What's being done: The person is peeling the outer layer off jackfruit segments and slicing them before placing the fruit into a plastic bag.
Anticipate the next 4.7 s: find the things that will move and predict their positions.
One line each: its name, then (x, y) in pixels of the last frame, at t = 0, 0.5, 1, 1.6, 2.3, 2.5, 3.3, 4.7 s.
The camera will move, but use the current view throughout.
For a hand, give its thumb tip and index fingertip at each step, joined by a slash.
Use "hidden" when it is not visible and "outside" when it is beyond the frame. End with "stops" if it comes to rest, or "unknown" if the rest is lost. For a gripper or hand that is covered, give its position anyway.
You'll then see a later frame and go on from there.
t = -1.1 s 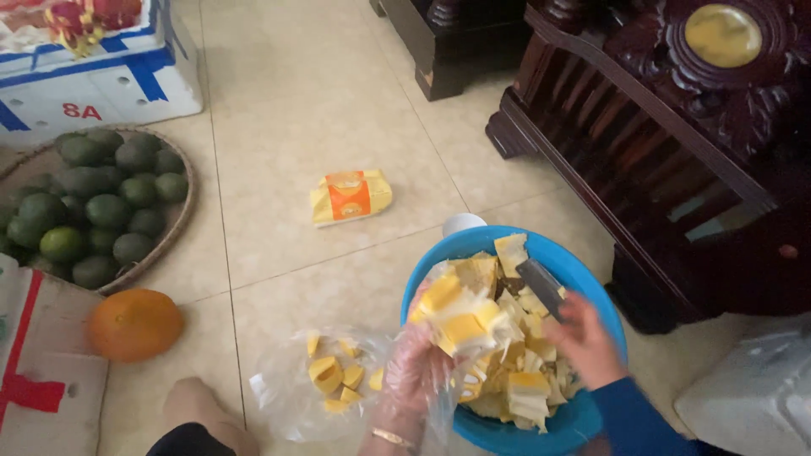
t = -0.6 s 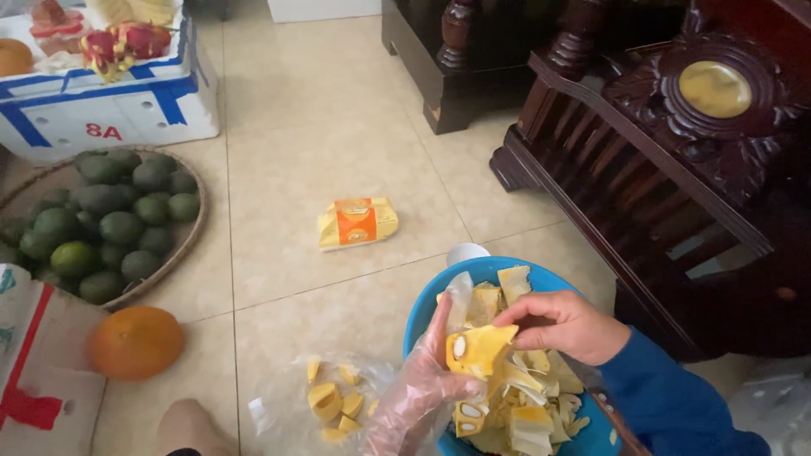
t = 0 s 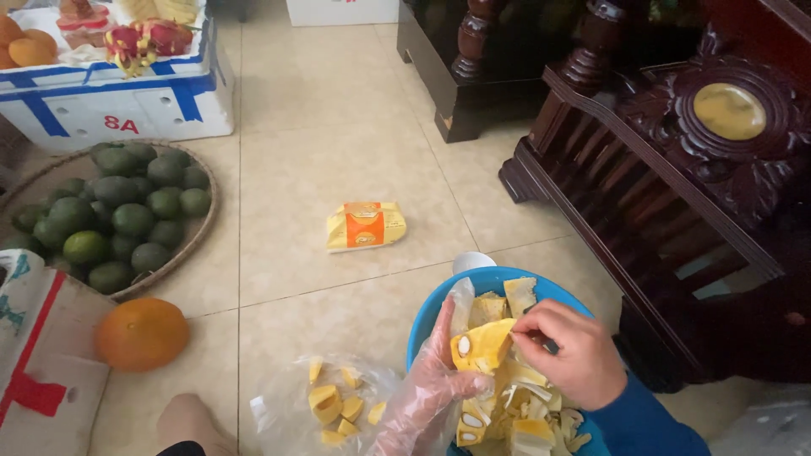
jackfruit section with pods and white fibres: (488, 374) (494, 380) (484, 370) (515, 408) (514, 416) (513, 416) (513, 418) (500, 401)
yellow jackfruit pod: hidden hidden hidden (510, 368) (514, 377) (514, 378) (527, 376) (519, 341)
left hand: (487, 378)/(461, 292) (463, 378)/(465, 307) (454, 366)/(454, 313) (500, 390)/(487, 319) (496, 399)/(499, 317) (499, 401)/(503, 317) (492, 407)/(506, 324) (486, 387)/(487, 313)
right hand: (516, 331)/(521, 337) (545, 326)/(547, 328) (536, 354)/(541, 351) (514, 388)/(495, 353) (521, 403)/(503, 363) (524, 403)/(505, 363) (531, 392)/(514, 368) (526, 327)/(507, 313)

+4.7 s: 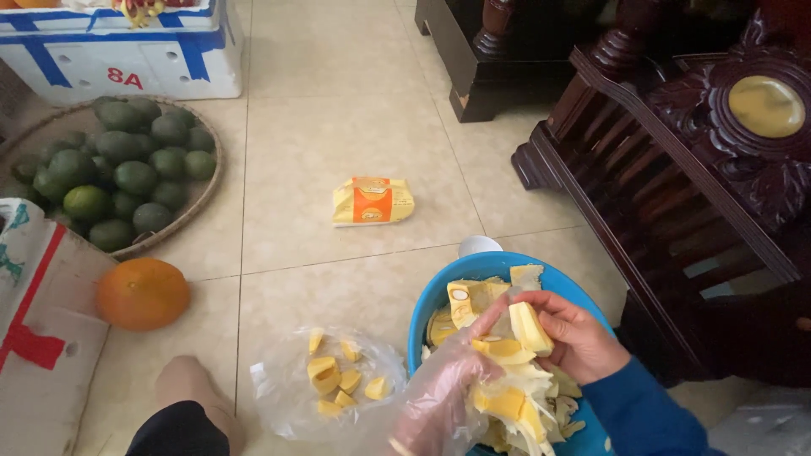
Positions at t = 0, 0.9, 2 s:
jackfruit section with pods and white fibres: (511, 386) (499, 387) (476, 421)
yellow jackfruit pod: (530, 328) (549, 329) (508, 326)
left hand: (499, 371)/(501, 297) (473, 377)/(509, 304) (470, 394)/(487, 364)
right hand: (539, 315)/(520, 300) (559, 335)/(530, 311) (519, 324)/(501, 298)

